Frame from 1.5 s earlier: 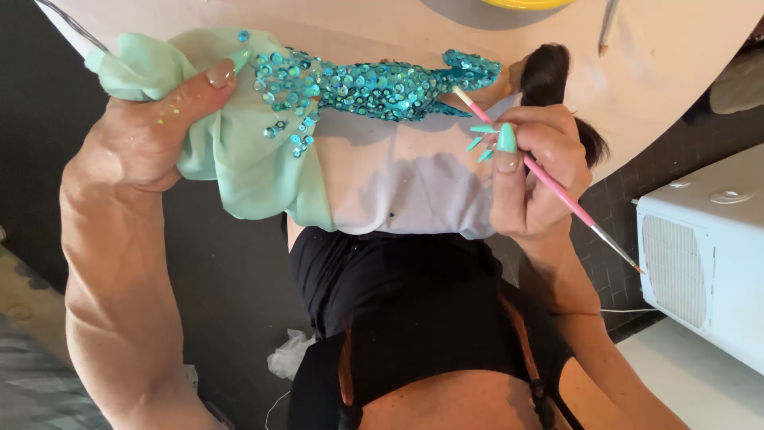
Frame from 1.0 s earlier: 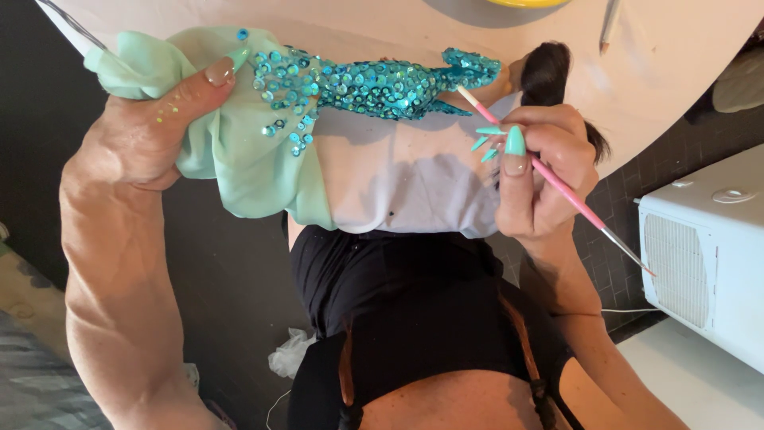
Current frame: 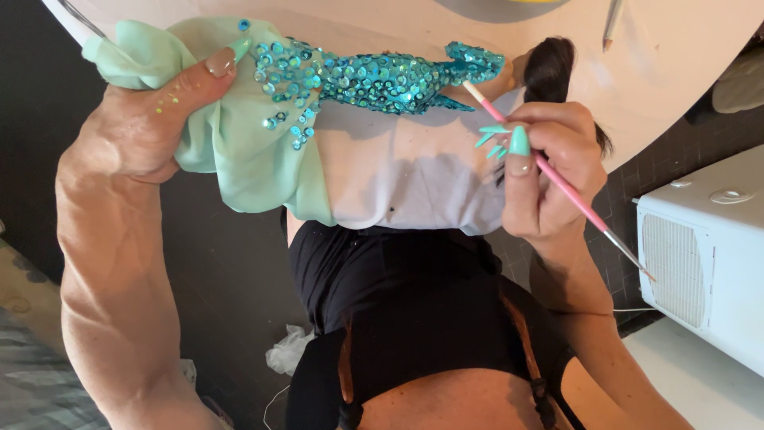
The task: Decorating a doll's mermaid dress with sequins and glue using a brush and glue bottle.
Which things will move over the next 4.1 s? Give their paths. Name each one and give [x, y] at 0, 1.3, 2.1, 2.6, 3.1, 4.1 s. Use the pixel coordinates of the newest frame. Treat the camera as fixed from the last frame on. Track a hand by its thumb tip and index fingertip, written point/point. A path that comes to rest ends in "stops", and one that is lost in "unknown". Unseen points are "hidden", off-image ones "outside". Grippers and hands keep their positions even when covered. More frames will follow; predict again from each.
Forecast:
pink brush with white tip: [557, 179] [545, 253] [494, 172] [532, 167] [600, 161] [596, 159]
left hand: [231, 58]/[247, 54] [223, 55]/[218, 29] [228, 52]/[234, 32] [229, 51]/[246, 52] stops
right hand: [516, 144]/[503, 141] [495, 238]/[488, 234] [463, 154]/[463, 150] [499, 151]/[500, 148] [556, 133]/[523, 132] [543, 125]/[523, 119]

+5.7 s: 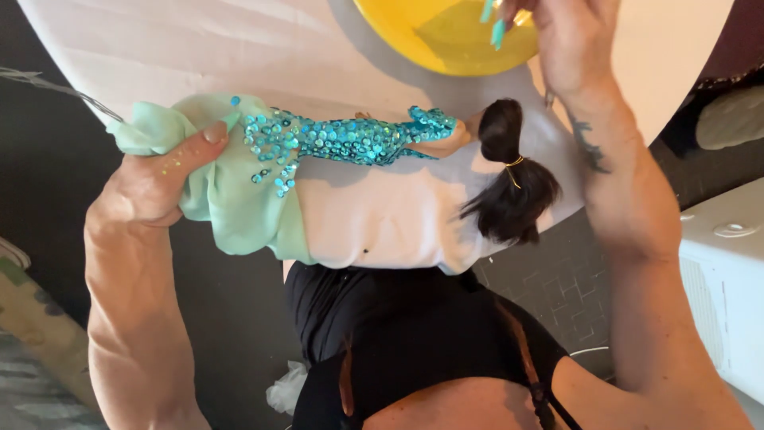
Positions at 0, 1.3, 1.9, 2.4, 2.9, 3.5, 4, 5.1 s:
pink brush with white tip: [523, 12] [561, 15] [485, 33] outside outside outside outside outside
yellow plate: [451, 24] outside outside [423, 8] stops
left hand: [222, 127]/[243, 116] [218, 132]/[236, 129] [222, 136]/[239, 128] stops
right hand: outside [496, 60]/[511, 2] [454, 86]/[449, 60] outside outside outside outside outside

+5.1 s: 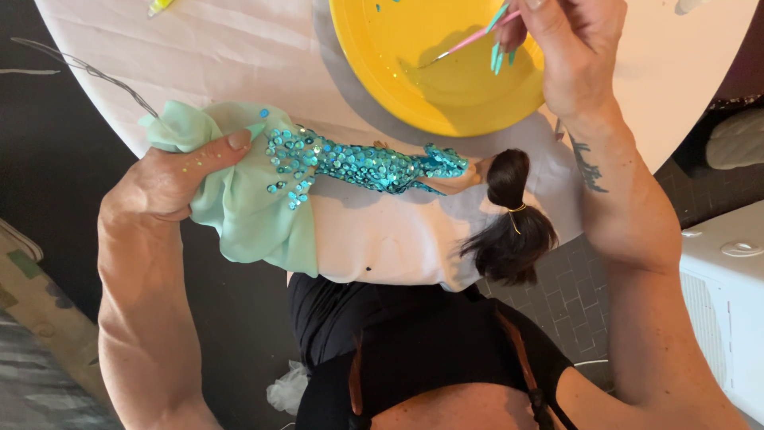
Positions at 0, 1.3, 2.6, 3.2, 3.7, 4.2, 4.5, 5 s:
pink brush with white tip: [492, 27] [546, 38] [460, 45] [476, 48] [480, 63] [499, 112] [552, 154] [550, 170]
left hand: [247, 136]/[267, 134] [247, 132]/[264, 132] [248, 131]/[263, 134] [247, 134]/[263, 134] [246, 132]/[260, 131] [244, 128]/[256, 134] stops
right hand: outside/[513, 16] [575, 25]/[558, 31] [491, 19]/[463, 45] [459, 52]/[455, 56] [516, 39]/[492, 57] [548, 76]/[512, 107] [518, 156]/[514, 141] [491, 167]/[492, 170]

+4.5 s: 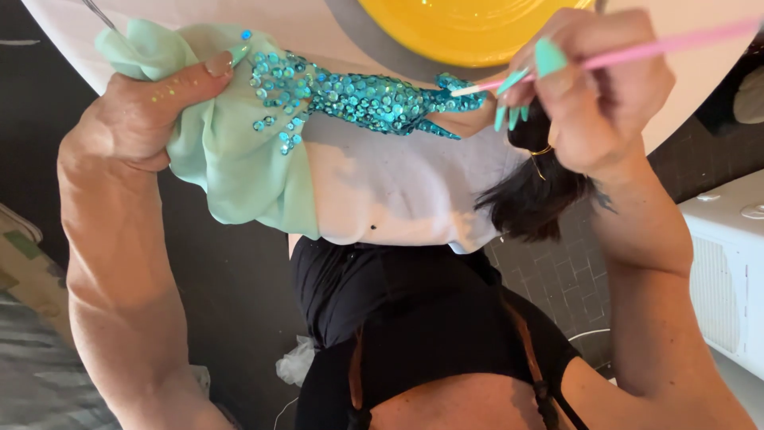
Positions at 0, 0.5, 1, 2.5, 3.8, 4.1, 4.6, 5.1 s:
pink brush with white tip: [603, 61] [598, 84] [597, 98] outside [621, 53] [624, 71] [619, 68] [629, 62]
right hand: [559, 65]/[552, 53] [522, 86]/[521, 95] [518, 97]/[529, 101] outside [581, 58]/[574, 52] [537, 75]/[569, 105] [533, 79]/[532, 79] [569, 67]/[593, 87]

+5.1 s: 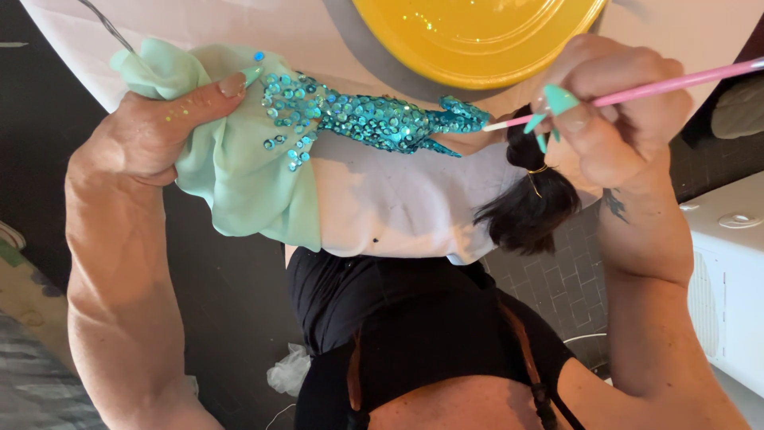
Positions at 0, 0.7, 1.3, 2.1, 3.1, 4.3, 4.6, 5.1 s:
pink brush with white tip: [624, 96] [616, 99] [628, 94] outside [699, 15] outside [596, 44] [586, 36]
left hand: [238, 81]/[250, 91] [238, 82]/[252, 82] [237, 80]/[250, 84] [238, 86]/[254, 85] [239, 93]/[263, 87] stops
right hand: [569, 98]/[590, 115] [535, 105]/[537, 104] [593, 100]/[587, 87] outside [720, 11]/[704, 15] outside [526, 76]/[524, 69] [510, 82]/[507, 77]

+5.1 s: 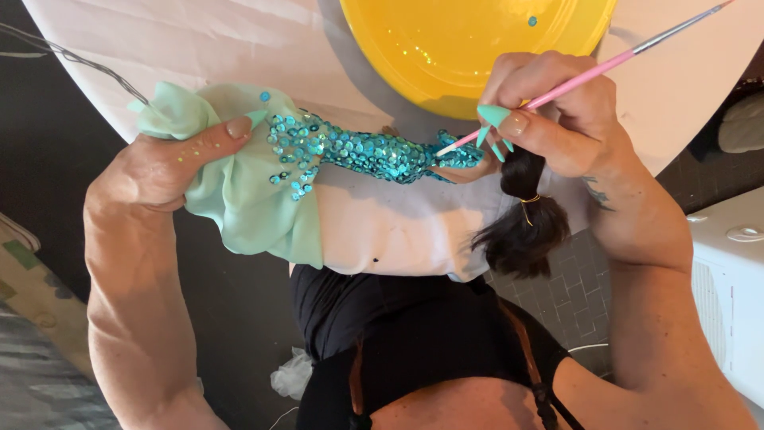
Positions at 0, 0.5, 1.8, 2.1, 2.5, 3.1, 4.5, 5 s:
pink brush with white tip: [579, 80] [574, 81] hidden [481, 17] [470, 30] [476, 29] [485, 35] [490, 40]
right hand: [507, 121]/[504, 114] [501, 122]/[497, 118] outside/[598, 3] outside/[515, 12] [484, 14]/[477, 21] [473, 27]/[466, 36] outside/[505, 37] [527, 3]/[521, 40]

